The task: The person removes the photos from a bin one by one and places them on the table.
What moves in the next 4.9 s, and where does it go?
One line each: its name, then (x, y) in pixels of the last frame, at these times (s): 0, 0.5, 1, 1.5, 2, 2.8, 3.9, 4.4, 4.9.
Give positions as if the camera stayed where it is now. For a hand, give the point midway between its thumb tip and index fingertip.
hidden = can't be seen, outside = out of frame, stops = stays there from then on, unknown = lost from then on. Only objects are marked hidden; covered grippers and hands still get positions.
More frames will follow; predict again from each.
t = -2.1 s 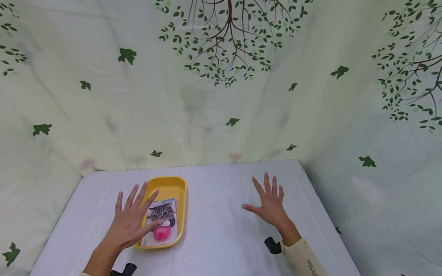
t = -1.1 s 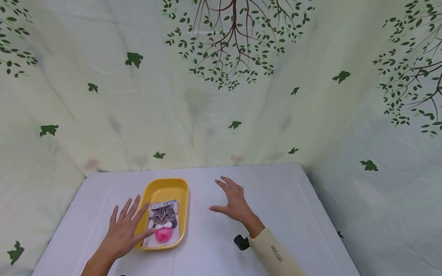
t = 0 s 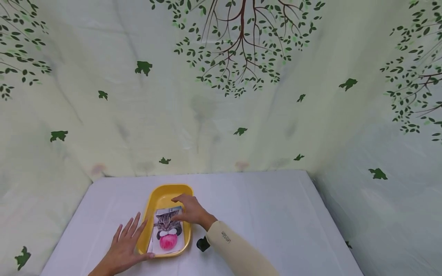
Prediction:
photo of tabby cat with pink ball: (168, 231) (168, 231) (167, 231) (167, 231) (167, 232) (165, 232) (164, 230) (172, 219) (204, 199)
right hand: (165, 210) (160, 213) (160, 213) (156, 214) (159, 218) (155, 214) (154, 211) (168, 199) (202, 182)

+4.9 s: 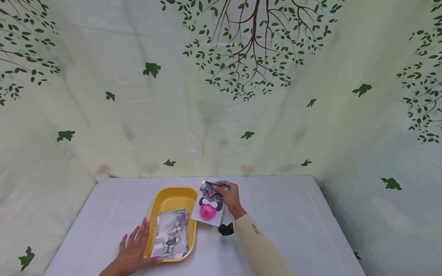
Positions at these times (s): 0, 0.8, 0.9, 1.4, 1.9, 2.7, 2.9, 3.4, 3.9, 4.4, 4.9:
photo of tabby cat with pink ball: (209, 203) (218, 212) stops
right hand: (207, 185) (213, 196) (212, 196) (214, 193) (192, 201) (163, 215) (161, 218) stops

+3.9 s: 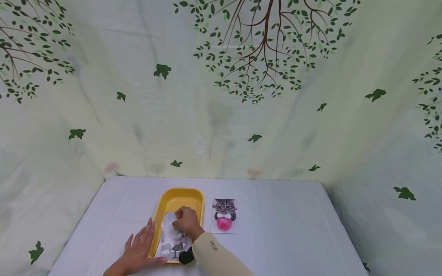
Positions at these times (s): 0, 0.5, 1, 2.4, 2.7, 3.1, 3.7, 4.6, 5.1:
gray photo of cat and chair: (173, 238) (174, 237) (174, 237) (241, 212) (251, 215) stops
right hand: (168, 219) (165, 219) (165, 218) (236, 194) (245, 198) (244, 202) (246, 194) (198, 204) (175, 212)

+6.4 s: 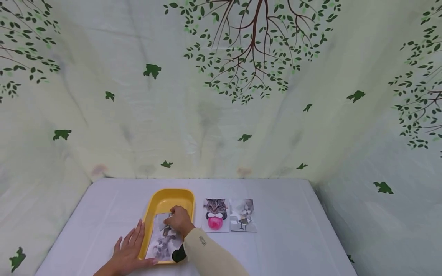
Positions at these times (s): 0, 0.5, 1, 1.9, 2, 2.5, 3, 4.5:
gray cat photo with pink corner: (165, 237) (165, 237) (165, 237) (163, 234) (164, 234) (174, 223) (209, 222) (270, 219)
right hand: (161, 216) (161, 216) (159, 216) (159, 214) (161, 213) (180, 202) (210, 200) (267, 199)

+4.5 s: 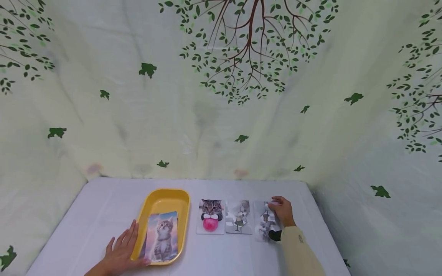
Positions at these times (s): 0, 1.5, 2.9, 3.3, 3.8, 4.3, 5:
right hand: (264, 201) (190, 215) (161, 212) (159, 210) (159, 211) (160, 212) (158, 216)

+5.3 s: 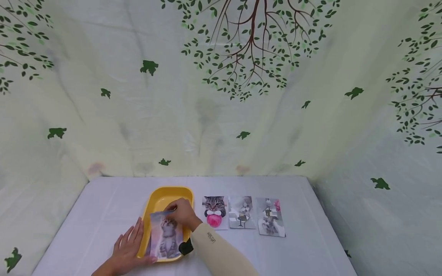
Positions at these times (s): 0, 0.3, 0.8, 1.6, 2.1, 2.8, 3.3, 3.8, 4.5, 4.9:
pastel photo of kitten looking up: (166, 234) (167, 233) (170, 226) (218, 242) (215, 258) (215, 259) (210, 252) stops
right hand: (159, 214) (160, 212) (173, 202) (215, 213) (210, 233) (207, 233) (194, 220) (161, 217) (158, 220) (158, 224)

